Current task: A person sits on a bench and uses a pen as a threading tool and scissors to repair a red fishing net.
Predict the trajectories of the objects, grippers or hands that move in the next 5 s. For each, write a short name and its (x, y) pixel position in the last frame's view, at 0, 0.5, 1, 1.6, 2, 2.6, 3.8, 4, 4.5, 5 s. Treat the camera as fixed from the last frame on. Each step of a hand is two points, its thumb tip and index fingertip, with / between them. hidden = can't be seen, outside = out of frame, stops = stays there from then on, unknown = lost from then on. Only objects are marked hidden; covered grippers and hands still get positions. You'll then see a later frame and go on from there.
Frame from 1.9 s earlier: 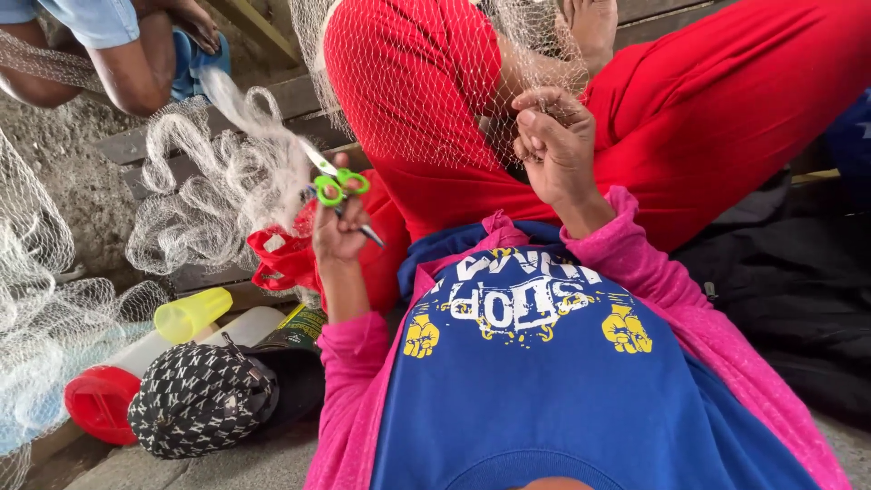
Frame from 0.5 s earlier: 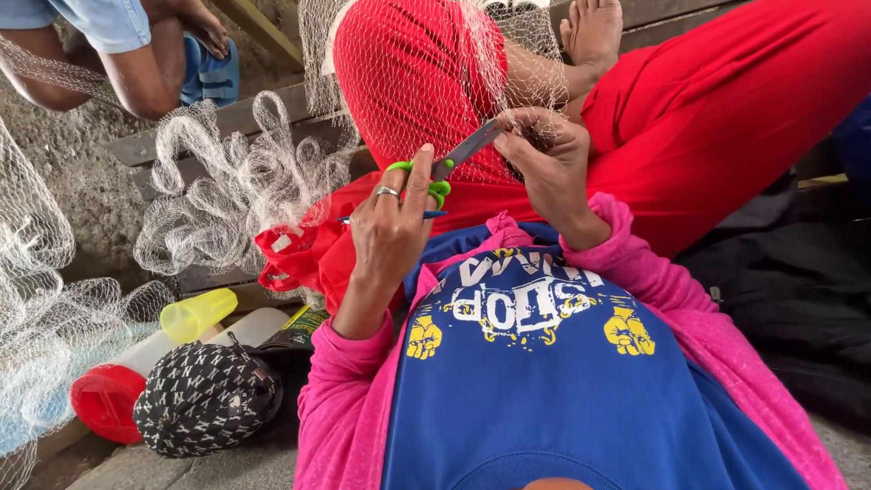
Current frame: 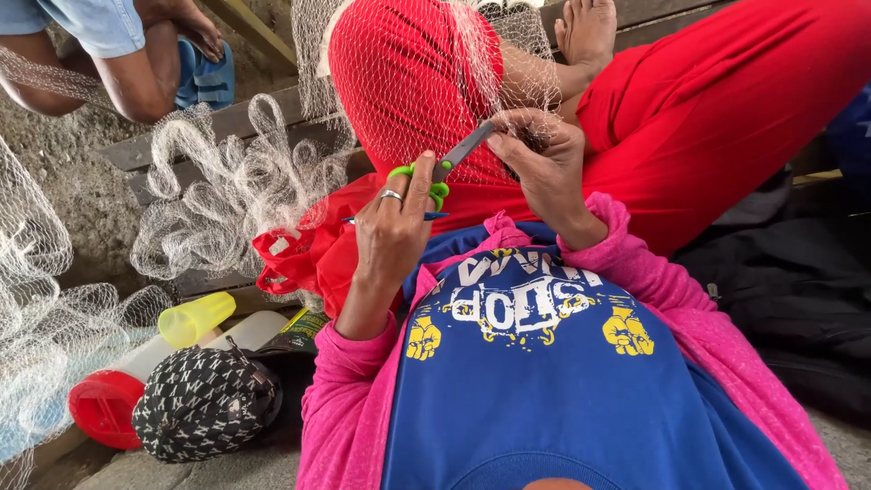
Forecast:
green-handled scissors: (440, 169) (445, 166) (441, 167) (262, 144) (353, 153) (364, 154) stops
blue pen-like threading tool: (395, 218) (406, 213) (402, 215) (269, 177) (282, 150) (299, 114) (270, 176) (290, 157) (328, 107) (350, 95)
white mesh fishing net: (449, 88) (445, 88) (443, 90) (449, 91) (447, 89) (452, 83) (622, 54) (550, 67) (576, 62) (600, 65)
left hand: (426, 185)/(432, 154) (433, 184)/(437, 149) (430, 181)/(431, 151) (296, 156)/(259, 141) (355, 165)/(343, 157) (327, 81)/(321, 83) (278, 136)/(249, 121) (307, 150)/(299, 152) (349, 106)/(347, 103) (367, 80)/(363, 80)
right hand: (479, 133)/(484, 128) (482, 132)/(486, 125) (481, 138)/(485, 131) (513, 106)/(515, 105) (544, 80)/(547, 81) (573, 59)/(583, 62) outside outside outside outside

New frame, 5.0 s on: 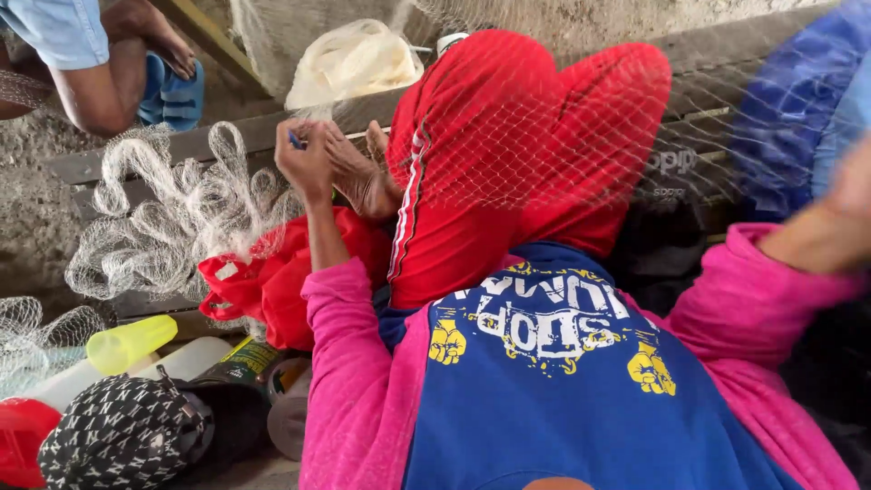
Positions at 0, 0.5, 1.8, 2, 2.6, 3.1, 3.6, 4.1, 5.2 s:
blue pen-like threading tool: (295, 139) (273, 173) (337, 233) (448, 252) (466, 253) (442, 256) (345, 226) (319, 218) (320, 147)
white mesh fishing net: (517, 136) (451, 120) (448, 127) (449, 134) (450, 142) (462, 147) (430, 155) (437, 153) (419, 166)
left hand: (313, 126)/(308, 126) (288, 165)/(275, 166) (371, 201)/(374, 190) (512, 243)/(514, 217) (502, 230)/(518, 226) (479, 222)/(489, 218) (369, 200)/(365, 206) (343, 202)/(342, 205) (333, 142)/(325, 129)
right hand: outside (609, 199)/(607, 194) (552, 153)/(544, 157) (535, 156)/(533, 161) unknown

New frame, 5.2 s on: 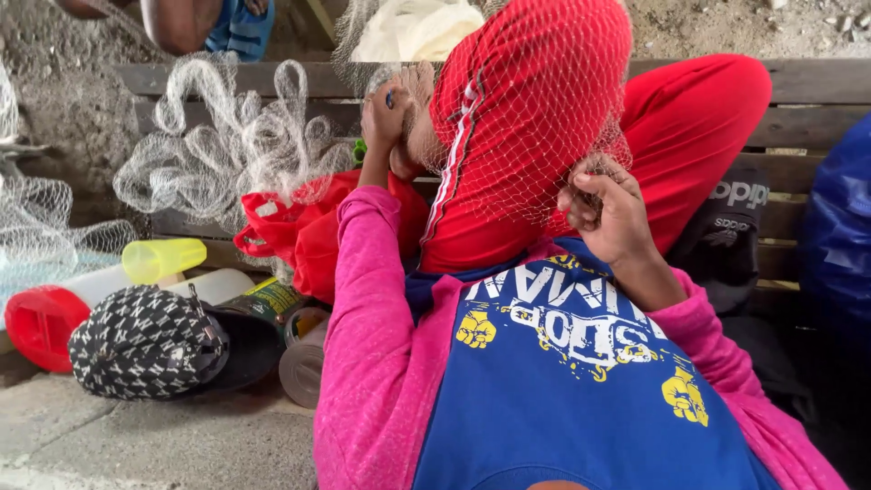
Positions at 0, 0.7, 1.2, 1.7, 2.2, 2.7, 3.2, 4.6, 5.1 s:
blue pen-like threading tool: (391, 99) (374, 97) (363, 96) (419, 204) (496, 224) (503, 224) (455, 222) (526, 176) (607, 229)
white mesh fishing net: (497, 136) (515, 132) (507, 123) (520, 116) (544, 114) (554, 110) (548, 107) (554, 101) (550, 116)
left hand: (405, 97)/(400, 81) (372, 104)/(382, 109) (376, 98)/(377, 102) (453, 181)/(461, 174) (539, 211)/(549, 190) (551, 218)/(564, 205) (518, 217)/(498, 148) (533, 173)/(546, 165) (632, 263)/(656, 257)
right hand: (576, 177)/(578, 180) (593, 176)/(590, 173) (581, 178)/(579, 175) (577, 172)/(574, 175) (568, 179)/(567, 169) (576, 155)/(569, 159) (570, 158)/(568, 152) (543, 181)/(545, 177) (557, 183)/(554, 172)

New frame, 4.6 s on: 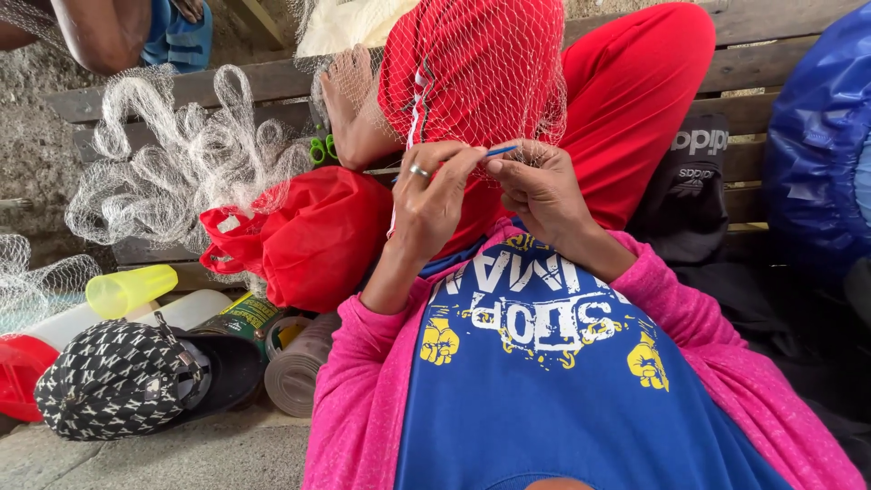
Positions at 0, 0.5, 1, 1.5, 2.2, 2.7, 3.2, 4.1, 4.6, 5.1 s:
blue pen-like threading tool: (463, 162) (544, 206) (556, 223) (567, 224) (436, 174) (439, 173) (439, 171) (434, 191) (413, 153) (439, 160)
white mesh fishing net: (483, 82) (486, 96) (487, 101) (484, 96) (474, 91) (483, 90) (484, 89) (477, 79) (478, 85) (476, 86)
left hand: (469, 159)/(481, 149) (572, 237)/(596, 227) (578, 241)/(609, 231) (588, 246)/(620, 242) (433, 183)/(448, 162) (436, 176)/(450, 169) (434, 174)/(451, 164) (473, 165)/(484, 141) (427, 153)/(447, 149) (458, 165)/(467, 172)
right hand: (485, 164)/(488, 160) (504, 163)/(500, 153) (501, 165)/(499, 147) (497, 161)/(497, 154) (488, 171)/(482, 168) (494, 167)/(490, 162) (493, 165)/(490, 160) (474, 156)/(470, 151) (473, 156)/(473, 157) (472, 164)/(471, 162)

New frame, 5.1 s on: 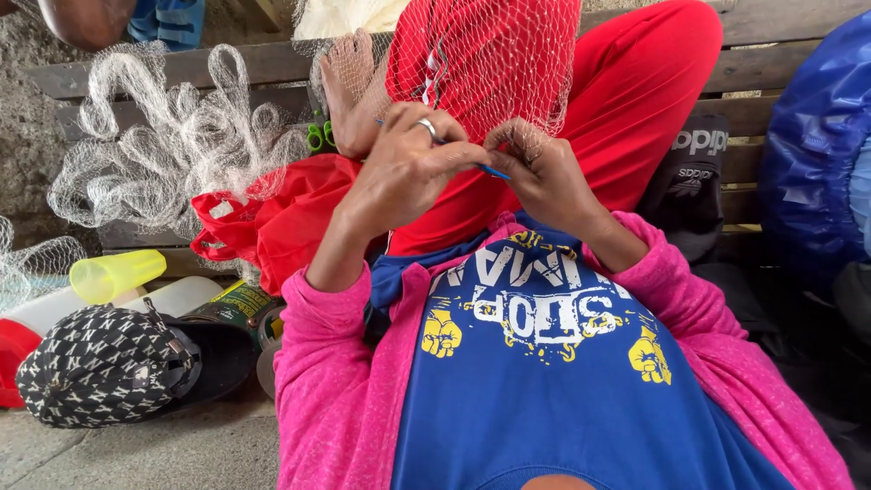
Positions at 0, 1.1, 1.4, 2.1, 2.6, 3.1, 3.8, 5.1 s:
blue pen-like threading tool: (449, 150) (513, 261) (453, 199) (455, 176) (477, 160) (439, 143) (425, 132) hidden
white mesh fishing net: (490, 75) (490, 96) (491, 91) (492, 79) (491, 75) (494, 76) (491, 78) (495, 86)
left hand: (468, 156)/(477, 164) (532, 269)/(551, 265) (459, 194)/(480, 177) (460, 172)/(476, 163) (508, 145)/(514, 129) (452, 142)/(469, 145) (464, 132)/(459, 149) (566, 299)/(565, 300)
right hand: (482, 156)/(481, 153) (501, 183)/(501, 183) (503, 182)/(500, 176) (499, 166)/(500, 160) (487, 150)/(487, 145) (499, 152)/(502, 148) (499, 155)/(500, 151) (505, 175)/(503, 170)

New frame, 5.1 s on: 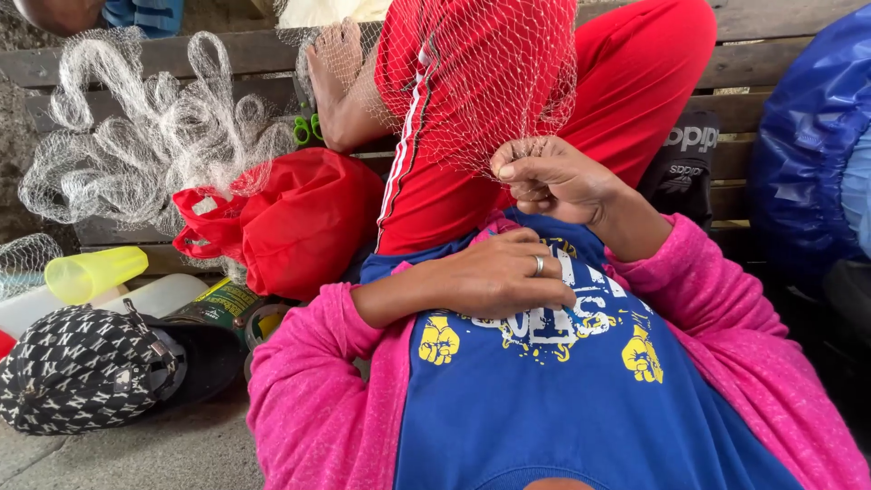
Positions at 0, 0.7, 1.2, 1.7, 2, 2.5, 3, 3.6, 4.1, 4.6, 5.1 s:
blue pen-like threading tool: hidden hidden (429, 174) (435, 166) (446, 156) (471, 152) (486, 154) (487, 155) (542, 235) (551, 256) (550, 251)
white mesh fishing net: (490, 82) (490, 87) (488, 77) (489, 77) (489, 73) (488, 72) (489, 64) (490, 66) (490, 86) (490, 91) (493, 94)
left hand: (561, 303)/(560, 303) (566, 307)/(583, 311) (454, 164)/(471, 155) (451, 162)/(471, 159) (482, 159)/(489, 162) (504, 156)/(508, 148) (523, 159)/(522, 161) (522, 171)/(528, 168) (610, 302)/(611, 315) (624, 331)/(624, 335) (633, 326)/(639, 323)
right hand: (499, 173)/(497, 169) (496, 182)/(494, 183) (502, 167)/(495, 162) (503, 165)/(496, 163) (500, 170)/(500, 167) (493, 168)/(499, 166) (492, 175)/(492, 168) (492, 168)/(487, 162) (504, 175)/(501, 174) (507, 176)/(502, 178) (516, 178)/(508, 172)

